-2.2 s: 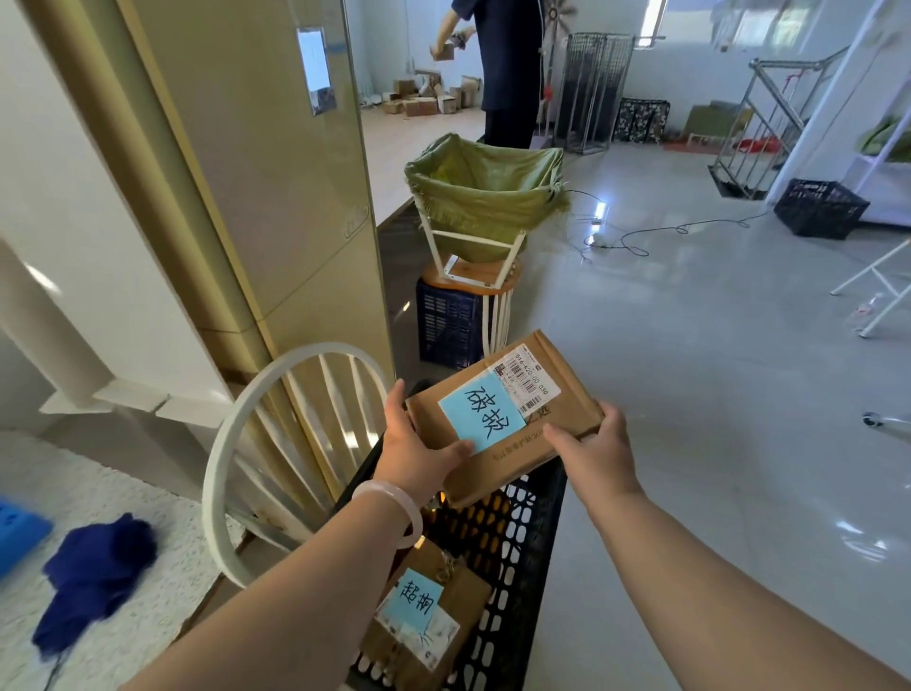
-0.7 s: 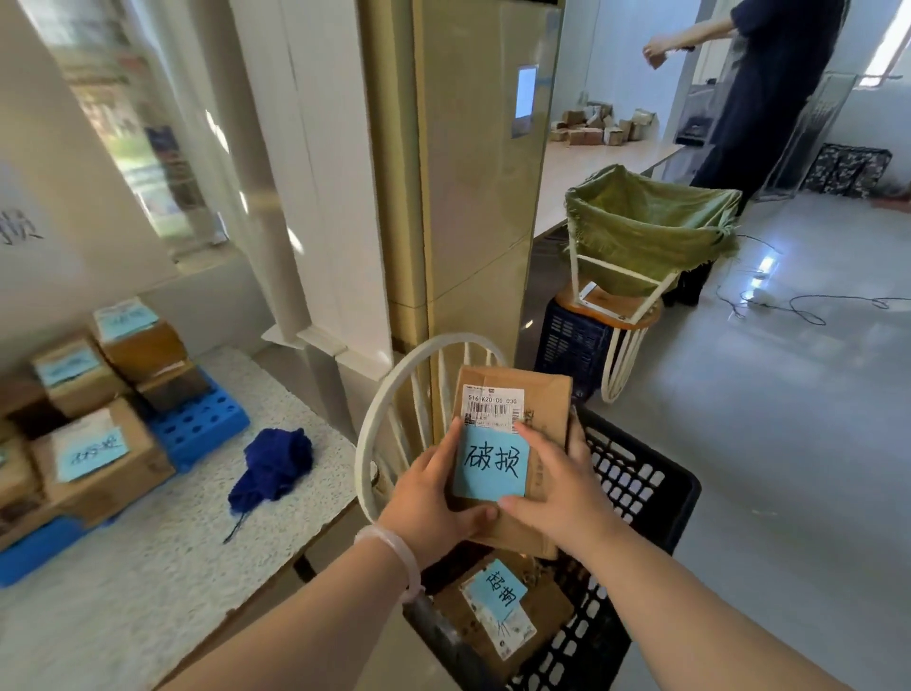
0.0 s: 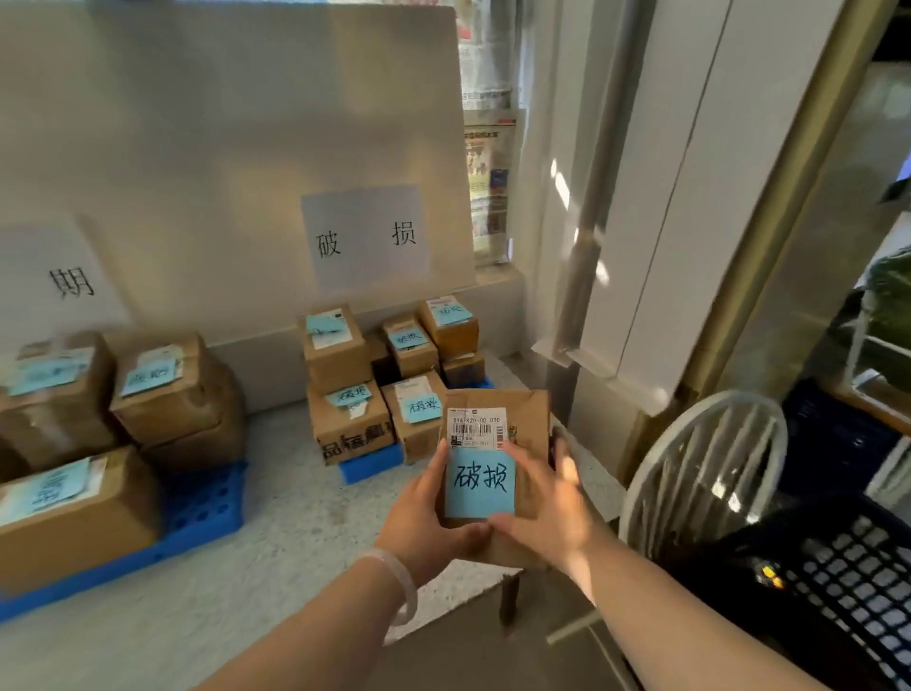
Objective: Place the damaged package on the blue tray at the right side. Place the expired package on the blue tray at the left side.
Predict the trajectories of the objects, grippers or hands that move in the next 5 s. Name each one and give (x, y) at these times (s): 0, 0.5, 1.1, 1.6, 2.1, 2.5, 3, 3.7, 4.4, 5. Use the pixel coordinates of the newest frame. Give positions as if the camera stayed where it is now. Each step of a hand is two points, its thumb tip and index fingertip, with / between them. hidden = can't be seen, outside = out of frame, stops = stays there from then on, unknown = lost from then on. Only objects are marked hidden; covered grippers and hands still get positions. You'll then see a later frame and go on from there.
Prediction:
cardboard box with blue 破损 (damaged) note: (495, 470) (413, 455) (412, 387) (407, 383) (404, 377) (415, 379) stops
taped cardboard box with blue 超期 (expired) note: outside outside outside outside outside outside outside outside outside (810, 633)
left hand: (490, 527)/(443, 435) (391, 501)/(352, 425) (417, 398)/(372, 368) (418, 388)/(374, 362) (415, 389)/(373, 360) (432, 417)/(399, 362) (582, 566)/(569, 467) (788, 662)/(775, 578) outside/(730, 630) (774, 649)/(760, 558)
right hand: (489, 518)/(501, 439) (393, 488)/(404, 428) (417, 393)/(415, 358) (416, 381)/(415, 355) (420, 369)/(423, 343) (427, 445)/(437, 383) (544, 602)/(581, 508) outside/(865, 657) outside (784, 646)/(848, 607)

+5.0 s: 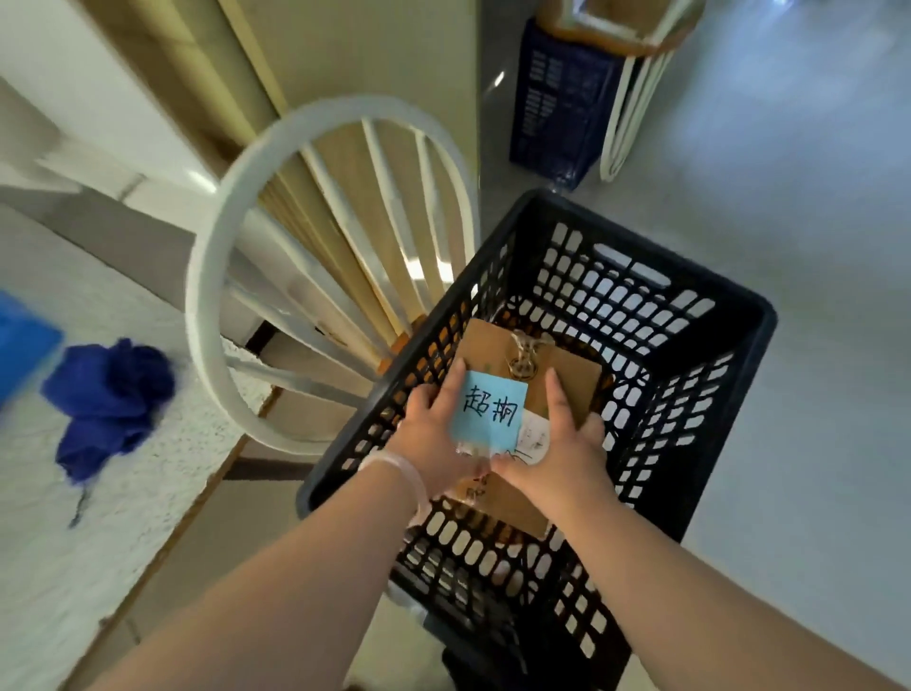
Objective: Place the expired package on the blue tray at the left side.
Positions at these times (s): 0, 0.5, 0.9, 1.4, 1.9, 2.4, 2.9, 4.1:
taped cardboard box with blue 超期 (expired) note: (518, 423) (387, 388) hidden hidden hidden hidden hidden hidden
left hand: (484, 465)/(457, 354) (404, 442)/(239, 250) unknown
right hand: (494, 454)/(555, 364) (411, 428)/(437, 226) unknown

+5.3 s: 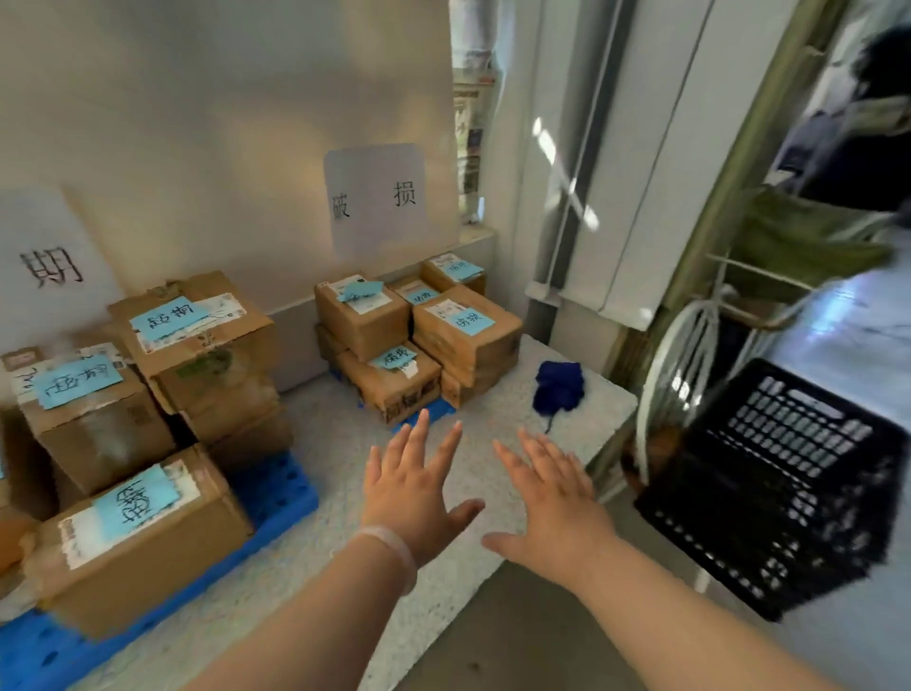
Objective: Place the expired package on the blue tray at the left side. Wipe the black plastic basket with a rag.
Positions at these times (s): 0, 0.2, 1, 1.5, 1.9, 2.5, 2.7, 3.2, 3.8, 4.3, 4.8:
black plastic basket: (776, 484) (776, 484) (776, 484) (776, 484) (776, 484) (776, 484) (776, 484) (776, 484) (789, 494) (807, 522) (773, 574)
left hand: (484, 489)/(457, 412) (588, 513)/(570, 426) outside outside/(905, 474) (886, 473)/(839, 433) (818, 464)/(765, 443) (808, 479)/(755, 466) (792, 493)/(742, 477) (789, 497)/(743, 495) (815, 536)/(755, 543) (800, 624)/(707, 657)
right hand: (481, 522)/(500, 429) (581, 552)/(614, 455) outside outside outside (858, 432)/(844, 399) (849, 427)/(829, 396) (848, 424)/(839, 386) (851, 426)/(840, 405) (860, 424)/(841, 406) (826, 433)/(802, 411)

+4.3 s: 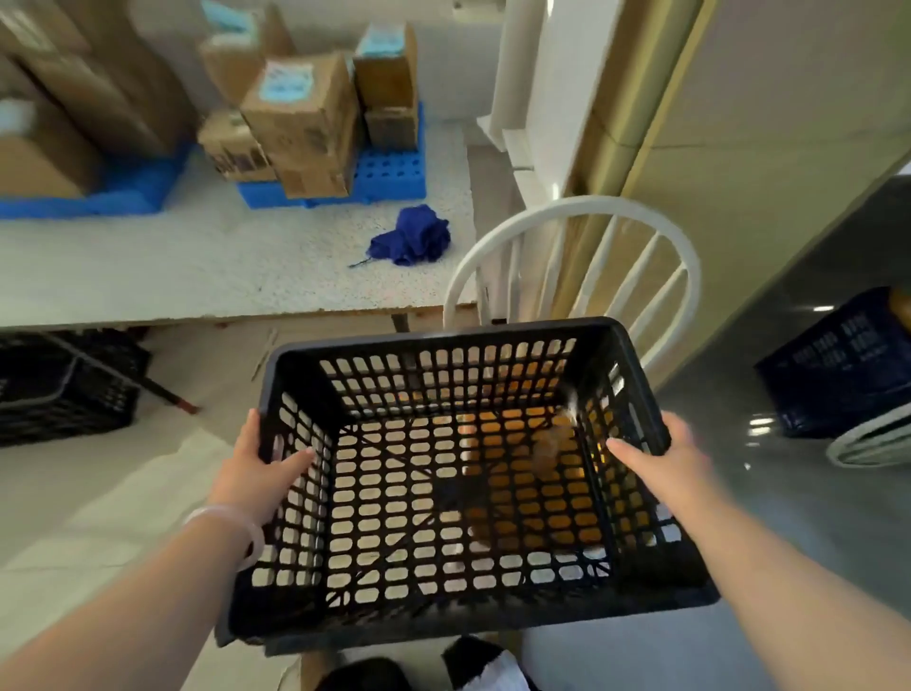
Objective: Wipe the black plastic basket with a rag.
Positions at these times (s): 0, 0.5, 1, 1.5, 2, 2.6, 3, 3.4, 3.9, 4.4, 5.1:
black plastic basket: (463, 484) (234, 438) (63, 326) (77, 255) (79, 235) (60, 218) (59, 211) stops
dark blue rag: (411, 237) (411, 237) (411, 237) (411, 237) (411, 237) (411, 237) (411, 237) (411, 237) (411, 237) (399, 227) (335, 171)
left hand: (319, 448)/(263, 407) outside outside outside outside outside outside outside (134, 153)/(129, 112) (170, 156)/(164, 137) (172, 169)/(172, 143)
right hand: (609, 437)/(646, 415) (358, 345)/(416, 325) (153, 216)/(247, 205) (168, 153)/(206, 158) (158, 157)/(220, 145) (142, 148)/(204, 143) (75, 149)/(128, 83) (52, 146)/(92, 86) (313, 207)/(357, 197) (363, 237)/(387, 206) (327, 132)/(328, 123)

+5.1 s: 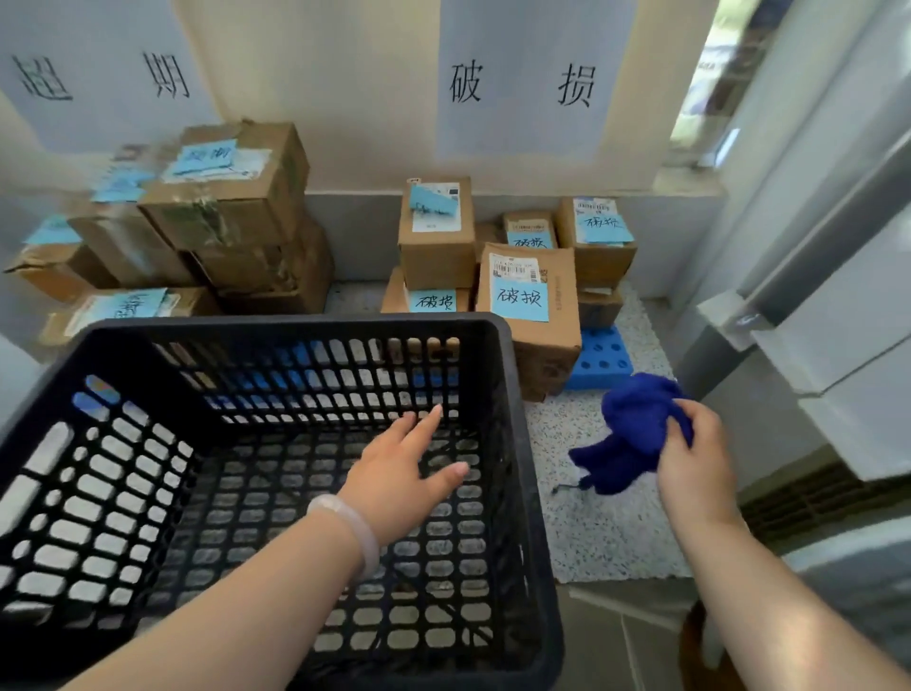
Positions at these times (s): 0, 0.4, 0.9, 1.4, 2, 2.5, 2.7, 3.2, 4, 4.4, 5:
dark blue rag: (632, 430) (515, 337) (208, 489) (211, 477) (227, 434) (175, 407) (140, 362) (169, 323) (415, 365) (397, 363) (184, 369)
left hand: (464, 460)/(439, 400) (402, 412)/(402, 339) (199, 406)/(216, 410) (197, 459)/(168, 358) (205, 437)/(207, 355) (76, 375)/(65, 334) (75, 364)/(63, 321) (34, 351)/(63, 314) (36, 353)/(67, 316) (45, 357)/(84, 318) (48, 349)/(74, 317)
right hand: (671, 412)/(665, 395) (566, 308)/(557, 277) (278, 412)/(251, 421) (227, 458)/(282, 393) (208, 443)/(260, 407) (165, 381)/(233, 351) (128, 376)/(164, 328) (152, 382)/(115, 331) (407, 372)/(453, 344) (391, 354)/(431, 358) (125, 354)/(186, 362)

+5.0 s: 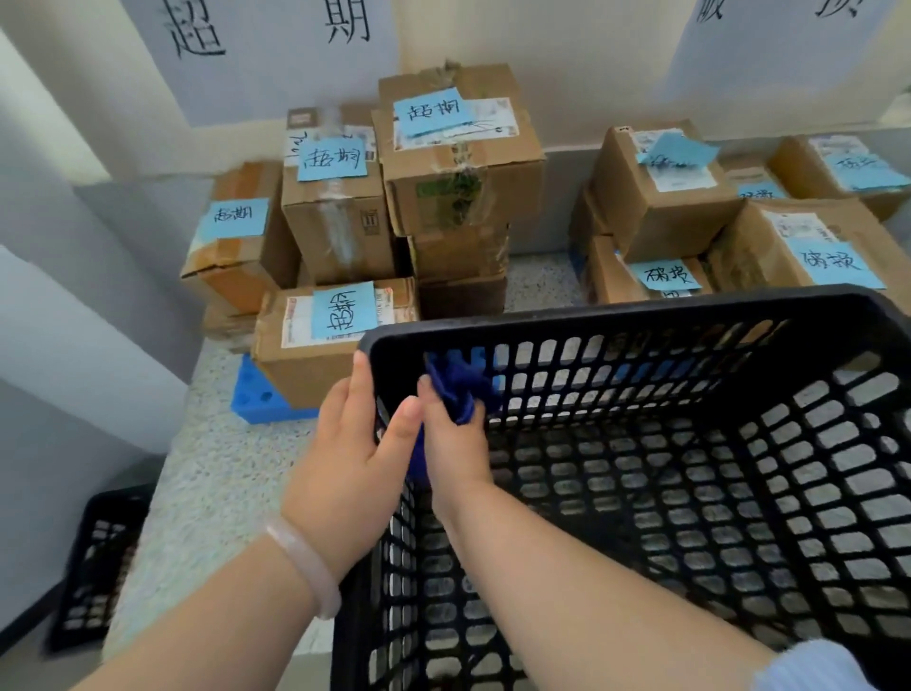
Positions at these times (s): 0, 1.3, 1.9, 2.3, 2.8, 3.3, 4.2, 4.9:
dark blue rag: (455, 388) (686, 398) (458, 430) (420, 380) (417, 522) (412, 459) (409, 464) (412, 487)
left hand: (414, 387)/(362, 339) (423, 396)/(370, 331) (406, 397)/(366, 336) (378, 372)/(359, 338) (344, 381)/(312, 332) (356, 419)/(361, 381) (371, 431)/(353, 389) (349, 424)/(339, 378)
right hand: (405, 377)/(435, 377) (683, 394)/(717, 390) (415, 428)/(432, 421) (383, 396)/(388, 360) (409, 563)/(399, 538) (398, 459)/(410, 404) (400, 482)/(396, 455) (407, 535)/(407, 491)

